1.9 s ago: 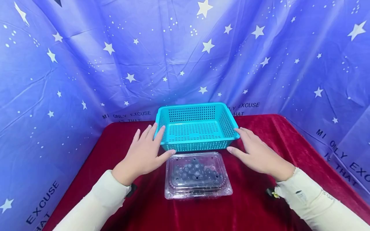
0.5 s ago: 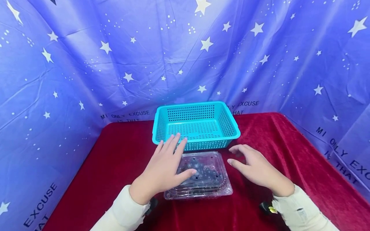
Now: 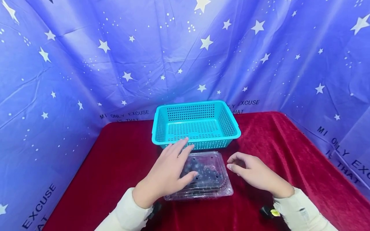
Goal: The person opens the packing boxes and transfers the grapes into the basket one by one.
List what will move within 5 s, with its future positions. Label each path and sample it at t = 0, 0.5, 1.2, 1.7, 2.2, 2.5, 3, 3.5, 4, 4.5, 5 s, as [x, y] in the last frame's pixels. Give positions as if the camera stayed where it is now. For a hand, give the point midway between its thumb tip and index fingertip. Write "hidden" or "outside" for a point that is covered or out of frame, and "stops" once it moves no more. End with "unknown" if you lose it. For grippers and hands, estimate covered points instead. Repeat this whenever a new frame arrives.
left hand: [200, 159] [207, 170] [218, 186] [221, 188] [224, 190] [225, 190] [227, 192] [230, 191] stops
right hand: [233, 166] [232, 173] [234, 180] [235, 184] [236, 189] [239, 195] stops

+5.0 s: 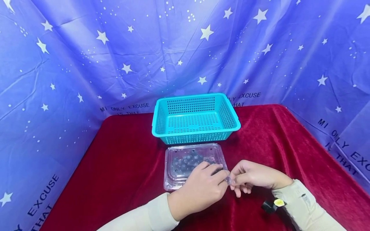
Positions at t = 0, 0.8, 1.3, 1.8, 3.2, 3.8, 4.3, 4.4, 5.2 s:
left hand: [230, 182] [233, 179] [225, 181] [219, 181] [204, 180] [196, 180] [192, 176] [190, 176] [187, 176]

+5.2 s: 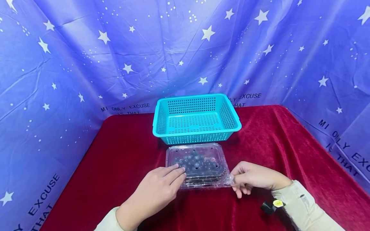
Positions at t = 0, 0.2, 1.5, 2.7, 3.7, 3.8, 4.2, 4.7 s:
left hand: [188, 176] [188, 177] [188, 176] [186, 176] [184, 166] [184, 165] [184, 159] [182, 151]
right hand: [241, 189] [241, 189] [241, 189] [241, 189] [241, 182] [241, 181] [238, 179] [235, 176]

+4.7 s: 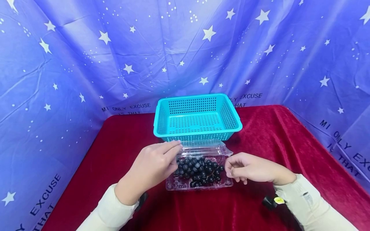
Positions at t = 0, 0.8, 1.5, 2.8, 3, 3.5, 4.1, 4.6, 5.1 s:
small bunch of glossy black grapes: [207, 176] [207, 176] [207, 176] [207, 176] [207, 176] [207, 176] [207, 175] [208, 174] [211, 169]
left hand: [183, 151] [175, 137] [174, 128] stops
right hand: [235, 177] [231, 169] [227, 158] [222, 164] [222, 164] [222, 168] [223, 168] [222, 165] [224, 161]

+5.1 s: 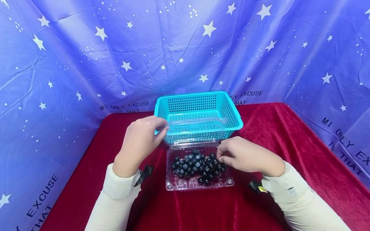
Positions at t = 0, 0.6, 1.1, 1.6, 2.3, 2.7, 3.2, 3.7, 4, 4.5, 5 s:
small bunch of glossy black grapes: [212, 169] [216, 163] [220, 157] [225, 152] [230, 147] [234, 143] [239, 138] [239, 130] [240, 124] [239, 118] [237, 117]
right hand: [225, 160] [228, 156] [232, 151] [238, 146] [243, 140] [248, 136] [253, 132] [254, 125] [256, 119] [257, 113] [253, 113]

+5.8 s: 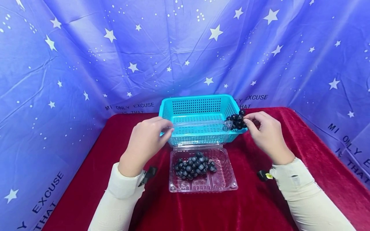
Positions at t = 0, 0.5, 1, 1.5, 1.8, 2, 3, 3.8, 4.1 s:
small bunch of glossy black grapes: [235, 121] [234, 122] [235, 123] [235, 124] [234, 124] [232, 125] [229, 125] [207, 129] [207, 129]
right hand: [250, 120] [248, 121] [248, 123] [247, 123] [246, 123] [245, 125] [243, 127] stops

